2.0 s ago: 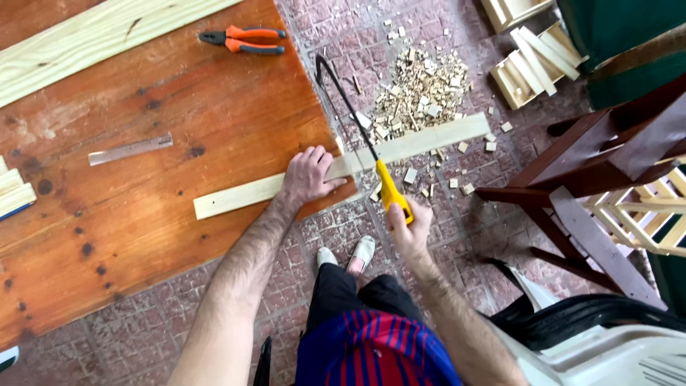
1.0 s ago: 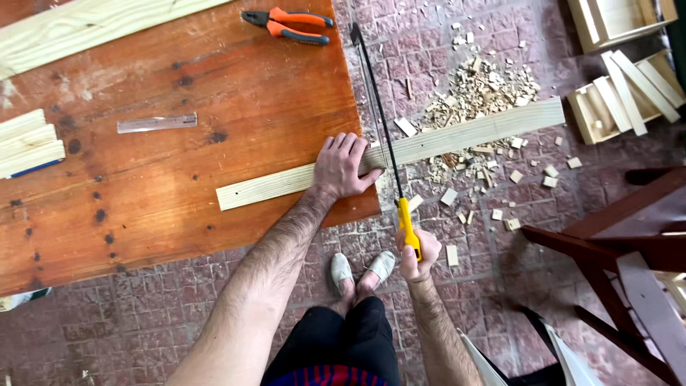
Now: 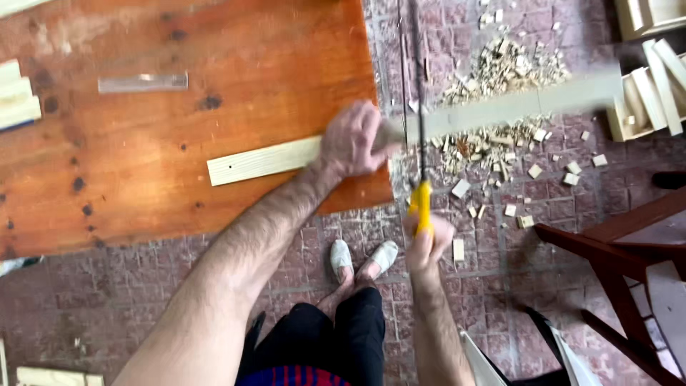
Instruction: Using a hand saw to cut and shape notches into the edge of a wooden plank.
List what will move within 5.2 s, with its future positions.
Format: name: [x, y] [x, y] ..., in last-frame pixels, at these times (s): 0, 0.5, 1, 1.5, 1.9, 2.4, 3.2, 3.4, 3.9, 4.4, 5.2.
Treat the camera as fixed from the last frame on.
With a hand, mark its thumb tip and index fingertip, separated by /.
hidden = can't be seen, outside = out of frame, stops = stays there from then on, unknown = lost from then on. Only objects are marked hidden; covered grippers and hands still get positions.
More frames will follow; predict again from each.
hacksaw with yellow handle: [421, 123] [416, 143] [423, 194] [430, 120] [443, 124] [418, 199] [412, 195] [432, 110] [417, 176] [430, 160] [418, 143]
narrow pale wooden plank: [411, 130] [405, 123] [408, 127] [404, 131] [400, 128] [402, 129] [400, 140] [399, 126] [396, 128] [395, 120] [398, 108]
left hand: [399, 144]/[380, 129] [396, 142]/[371, 122] [404, 146]/[379, 124] [402, 148]/[378, 122] [398, 145]/[377, 119] [401, 148]/[379, 118] [400, 148]/[378, 109] [398, 147]/[378, 115] [394, 144]/[379, 109] [398, 143]/[383, 114] [395, 138]/[378, 107]
right hand: [428, 233]/[409, 237] [432, 246]/[419, 254] [437, 293]/[422, 288] [426, 244]/[411, 243] [432, 242]/[415, 242] [437, 265]/[431, 272] [416, 273]/[404, 274] [421, 235]/[401, 236] [410, 249]/[403, 259] [418, 251]/[411, 255] [418, 248]/[408, 259]

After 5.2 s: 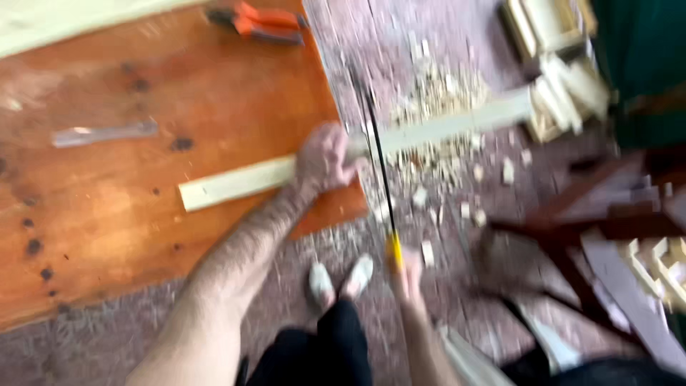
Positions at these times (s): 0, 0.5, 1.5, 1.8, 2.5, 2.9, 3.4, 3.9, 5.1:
hacksaw with yellow handle: [383, 174] [382, 138] [395, 203] [424, 209] [463, 205] [444, 193] [423, 171] [376, 127] [376, 132]
narrow pale wooden plank: [362, 146] [362, 157] [353, 149] [356, 152] [344, 141] [342, 136] [345, 133] [351, 130] [353, 130]
left hand: [363, 171]/[345, 147] [365, 175]/[345, 151] [364, 160]/[338, 140] [366, 164]/[340, 143] [355, 143]/[329, 141] [349, 129]/[325, 129] [342, 119]/[332, 117] [352, 146]/[339, 119] [350, 148]/[341, 120]
right hand: [398, 267]/[390, 279] [395, 248]/[379, 256] [421, 283]/[411, 292] [468, 340]/[453, 342] [509, 329]/[483, 339] [490, 298]/[470, 315] [460, 264]/[443, 286] [408, 207]/[397, 232] [404, 214]/[394, 237]

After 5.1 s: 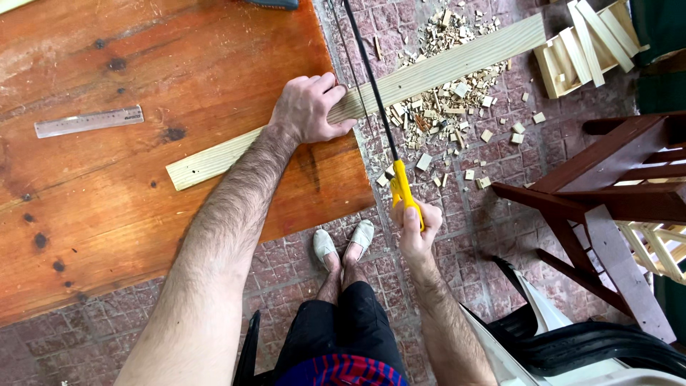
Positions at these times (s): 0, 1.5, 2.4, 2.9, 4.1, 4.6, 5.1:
hacksaw with yellow handle: [383, 113] [375, 104] [389, 134] [382, 110] [481, 74] [501, 102] [393, 99]
left hand: [354, 124]/[343, 92] [355, 122]/[337, 97] [354, 116]/[339, 94] [353, 118]/[339, 90] [358, 120]/[342, 89] [356, 119]/[348, 105] [357, 132]/[345, 103]
right hand: [411, 207]/[400, 226] [398, 184]/[388, 202] [417, 216]/[408, 233] [415, 193]/[412, 223] [493, 158]/[466, 184] [501, 205]/[474, 221] [425, 197]/[415, 218]

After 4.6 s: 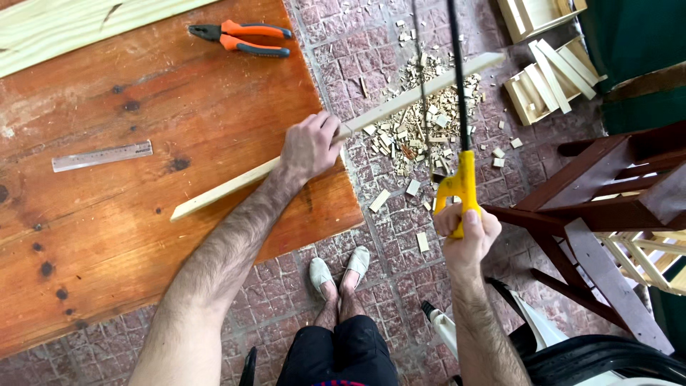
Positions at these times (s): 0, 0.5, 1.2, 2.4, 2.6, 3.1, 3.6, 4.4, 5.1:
hacksaw with yellow handle: [463, 123] [374, 125] [372, 155] [327, 94] [331, 96] [327, 115] [333, 107] [371, 122] [357, 135]
narrow pale wooden plank: [344, 131] [346, 138] [345, 141] [343, 142] [341, 141] [341, 149] [338, 135] [344, 143] [344, 146]
left hand: [344, 145]/[336, 133] [345, 156]/[333, 131] [347, 155]/[333, 135] [351, 155]/[331, 133] [350, 145]/[332, 134] [350, 151]/[331, 141] [349, 154]/[332, 136] [352, 155]/[335, 140] [352, 160]/[335, 142]
right hand: [472, 210]/[452, 228] [408, 209]/[401, 230] [399, 221]/[393, 251] [339, 100]/[343, 104] [336, 96]/[338, 101] [351, 111]/[348, 119] [350, 133]/[355, 125] [353, 122]/[352, 113] [385, 158]/[383, 148]

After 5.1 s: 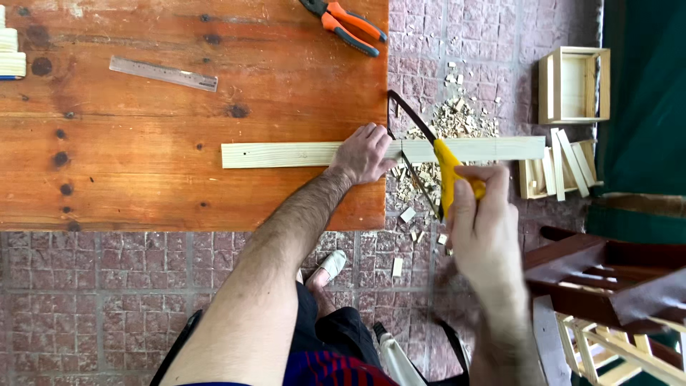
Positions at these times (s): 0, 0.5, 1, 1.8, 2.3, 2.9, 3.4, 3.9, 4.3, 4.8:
hacksaw with yellow handle: [439, 148] [407, 112] [433, 143] [431, 160] [439, 149] [425, 166] [417, 174] [425, 155] [421, 161] [448, 156]
narrow pale wooden plank: [390, 151] [387, 147] [395, 153] [390, 148] [392, 159] [393, 151] [394, 146] [399, 149] stops
right hand: [458, 177]/[456, 168] [424, 144]/[424, 135] [443, 170]/[442, 159] [450, 210]/[447, 197] [459, 170]/[456, 163] [432, 241]/[428, 234] [419, 251]/[404, 269] [429, 207]/[416, 240] [424, 221]/[409, 250] [456, 208]/[439, 213]

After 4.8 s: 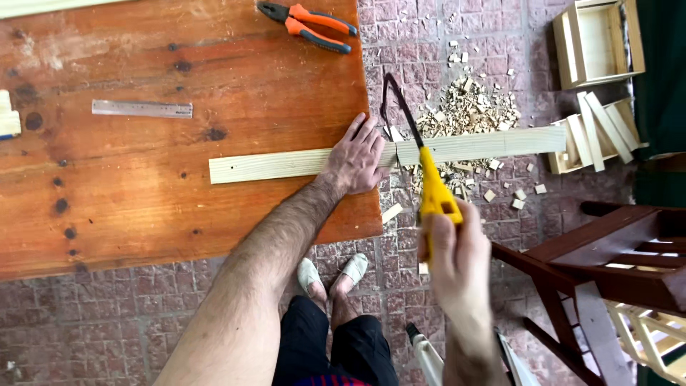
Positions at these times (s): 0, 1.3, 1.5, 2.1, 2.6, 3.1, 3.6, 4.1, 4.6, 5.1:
hacksaw with yellow handle: [424, 159] [403, 126] [400, 129] [402, 148] [374, 120] [405, 135] [399, 115] [413, 118] [405, 146] [416, 161]
narrow pale wooden plank: [391, 153] [389, 155] [388, 150] [389, 159] [384, 154] [389, 155] [390, 154] [387, 159] [390, 184] [388, 191]
left hand: [392, 171]/[377, 144] [390, 171]/[380, 138] [394, 172]/[382, 138] [390, 172]/[378, 141] [392, 168]/[380, 143] [394, 176]/[380, 147] [392, 173]/[381, 143] [394, 173]/[380, 146] [397, 196]/[385, 170] [386, 196]/[380, 182]
right hand: [440, 219]/[425, 224] [415, 147]/[401, 172] [419, 167]/[408, 185] [427, 164]/[408, 193] [389, 112]/[382, 149] [426, 142]/[413, 173] [428, 132]/[407, 168] [457, 135]/[436, 173] [434, 165]/[416, 196] [441, 184]/[418, 215]

